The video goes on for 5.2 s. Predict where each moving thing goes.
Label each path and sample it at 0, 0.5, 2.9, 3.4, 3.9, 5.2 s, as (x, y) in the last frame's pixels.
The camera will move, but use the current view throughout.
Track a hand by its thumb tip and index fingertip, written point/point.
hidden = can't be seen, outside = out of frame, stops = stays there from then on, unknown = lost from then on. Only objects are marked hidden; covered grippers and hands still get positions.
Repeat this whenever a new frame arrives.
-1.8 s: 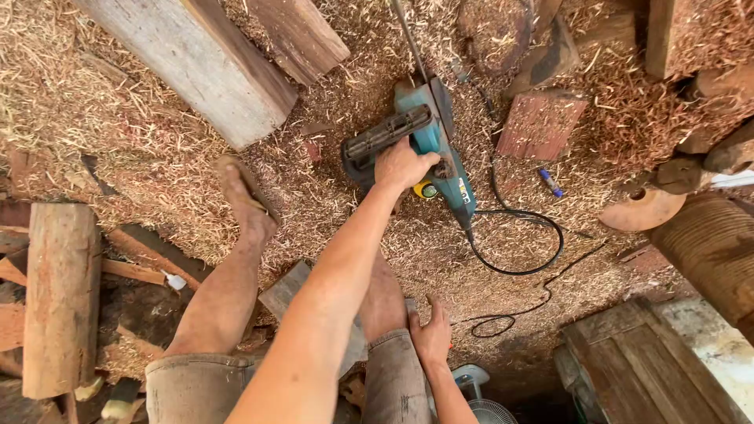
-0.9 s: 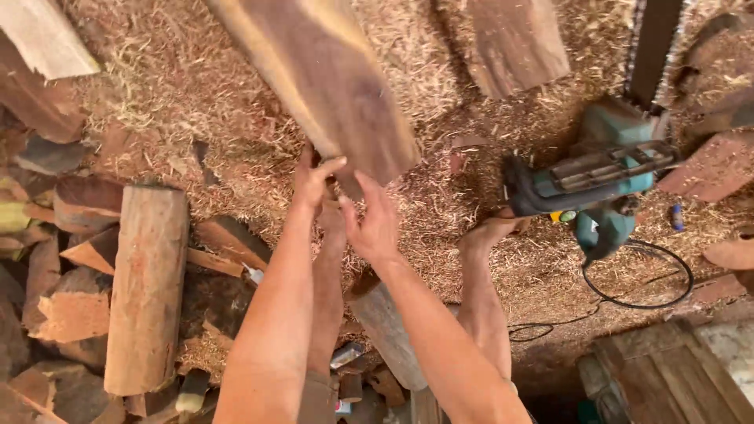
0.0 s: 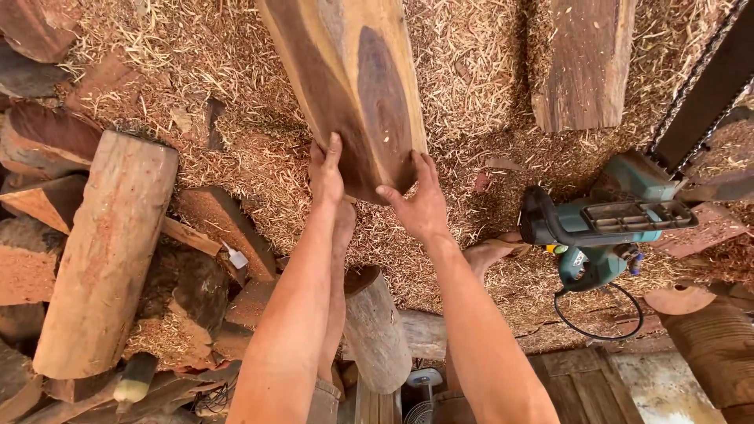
teal electric chainsaw: (621, 212) (621, 212) (621, 212) (621, 212) (621, 212) (515, 253)
large wood slab with grey outer face: (353, 88) (400, 79) (380, 44) (395, 49) stops
left hand: (342, 127)/(322, 132) (383, 122)/(356, 113) unknown
right hand: (374, 190)/(414, 155) (444, 158)/(457, 144) (478, 124)/(480, 129) (482, 330)/(487, 323) (412, 351)/(417, 333) (507, 334)/(529, 302)

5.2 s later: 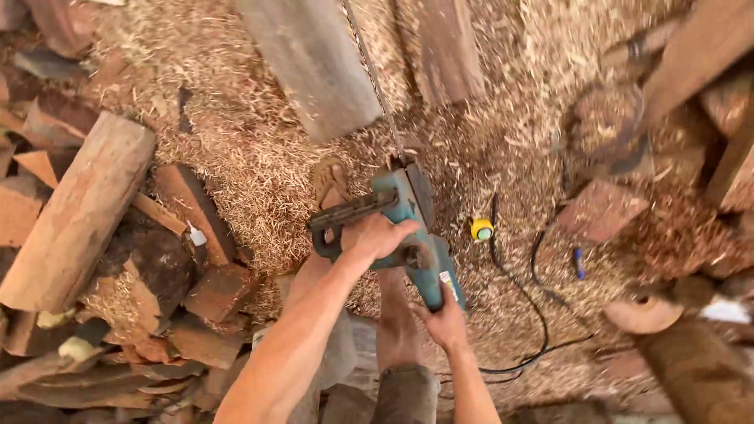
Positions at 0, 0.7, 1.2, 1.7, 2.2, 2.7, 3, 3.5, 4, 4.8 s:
teal electric chainsaw: (406, 218) (347, 173) (350, 160) (352, 166) (363, 192) (373, 220) (379, 234) (388, 251) (396, 268) (406, 304)
left hand: (425, 224)/(401, 233) (327, 153)/(304, 163) (333, 133)/(310, 153) (339, 148)/(319, 160) (355, 181)/(334, 191) (372, 214)/(347, 220) (381, 230)/(353, 235) (394, 236)/(360, 242) (403, 252)/(366, 252) (421, 304)/(383, 299)
right hand: (411, 304)/(440, 281) (351, 267)/(380, 261) (352, 254)/(377, 252) (363, 266)/(380, 261) (377, 293)/(392, 288) (388, 320)/(401, 313) (395, 331)/(407, 322) (404, 342)/(413, 333) (412, 358)/(419, 349) (422, 391)/(429, 382)

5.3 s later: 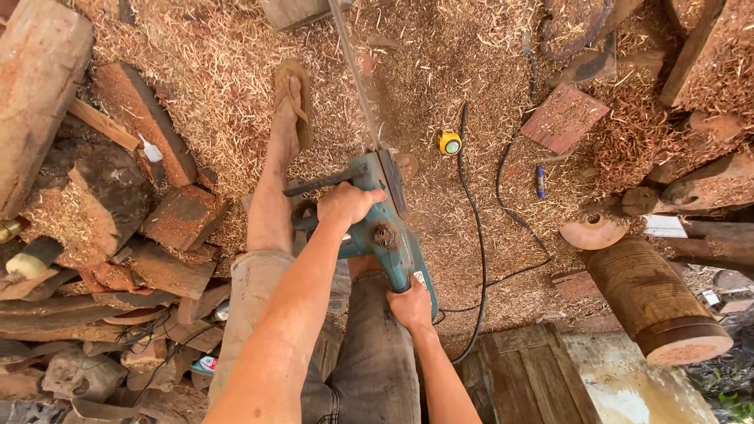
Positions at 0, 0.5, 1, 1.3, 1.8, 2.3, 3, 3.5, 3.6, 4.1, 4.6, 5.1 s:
teal electric chainsaw: (377, 212) (360, 176) (353, 124) (342, 88) (339, 91) (342, 94) (342, 97) (342, 97) (342, 96) stops
left hand: (393, 192)/(354, 197) (376, 149)/(336, 159) (364, 94)/(325, 102) (353, 56)/(315, 68) (346, 46)/(311, 70) (346, 50)/(315, 80) (347, 53)/(319, 87) (349, 53)/(320, 87) (348, 54)/(319, 86) (350, 49)/(320, 83) (349, 50)/(319, 82) (348, 45)/(319, 76)
right hand: (391, 291)/(399, 287) (377, 263)/(385, 257) (371, 205)/(376, 198) (361, 173)/(367, 168) (362, 179)/(366, 174) (360, 181)/(366, 176) stops

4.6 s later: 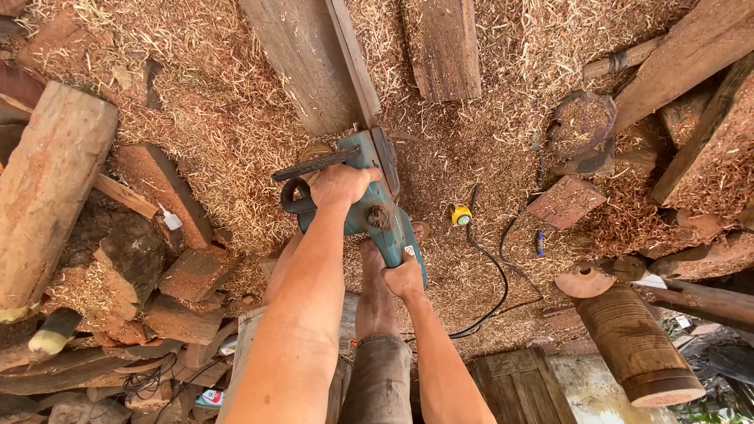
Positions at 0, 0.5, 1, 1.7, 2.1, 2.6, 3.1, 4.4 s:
left hand: (383, 166)/(350, 184) (383, 166)/(351, 181) (381, 165)/(348, 176) (389, 170)/(349, 176) (389, 168)/(349, 174) (393, 171)/(352, 174) (383, 172)/(347, 169) (383, 172)/(355, 181)
right hand: (386, 274)/(388, 264) (385, 275)/(388, 265) (387, 274)/(389, 265) (389, 275)/(390, 266) (389, 275)/(389, 264) (390, 275)/(389, 265) (388, 274)/(387, 266) (380, 246)/(383, 240)

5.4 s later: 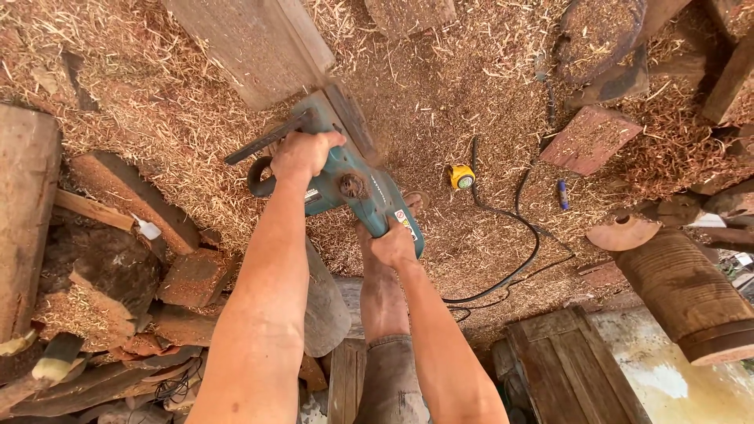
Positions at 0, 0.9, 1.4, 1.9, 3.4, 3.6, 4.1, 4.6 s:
left hand: (345, 145)/(319, 154) (349, 141)/(321, 156) (358, 135)/(318, 150) (345, 139)/(317, 157) (341, 144)/(321, 160) (340, 140)/(320, 156) (353, 144)/(318, 147) (341, 141)/(324, 154)
right hand: (373, 241)/(375, 230) (374, 237)/(376, 227) (372, 220)/(376, 214) (371, 236)/(372, 226) (363, 234)/(372, 229) (362, 230)/(371, 227) (361, 225)/(369, 217) (364, 228)/(372, 220)

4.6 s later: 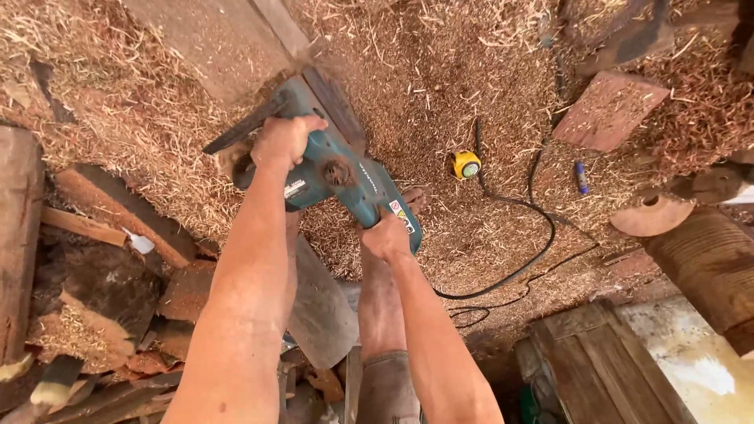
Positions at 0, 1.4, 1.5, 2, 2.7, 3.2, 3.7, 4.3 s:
teal electric chainsaw: (320, 148) (350, 246) (341, 259) (220, 125) (214, 102) (215, 95) (225, 96) (206, 95)
left hand: (322, 131)/(306, 148) (348, 230)/(321, 250) (340, 240)/(312, 276) (186, 86)/(154, 103) (181, 44)/(154, 77) (169, 36)/(159, 67) (209, 38)/(176, 68) (153, 49)/(146, 79)
right hand: (359, 228)/(368, 219) (380, 320)/(395, 302) (374, 337)/(390, 314) (303, 259)/(322, 233) (312, 241)/(325, 217) (302, 240)/(318, 221) (307, 241)/(320, 224) (305, 234)/(325, 219)

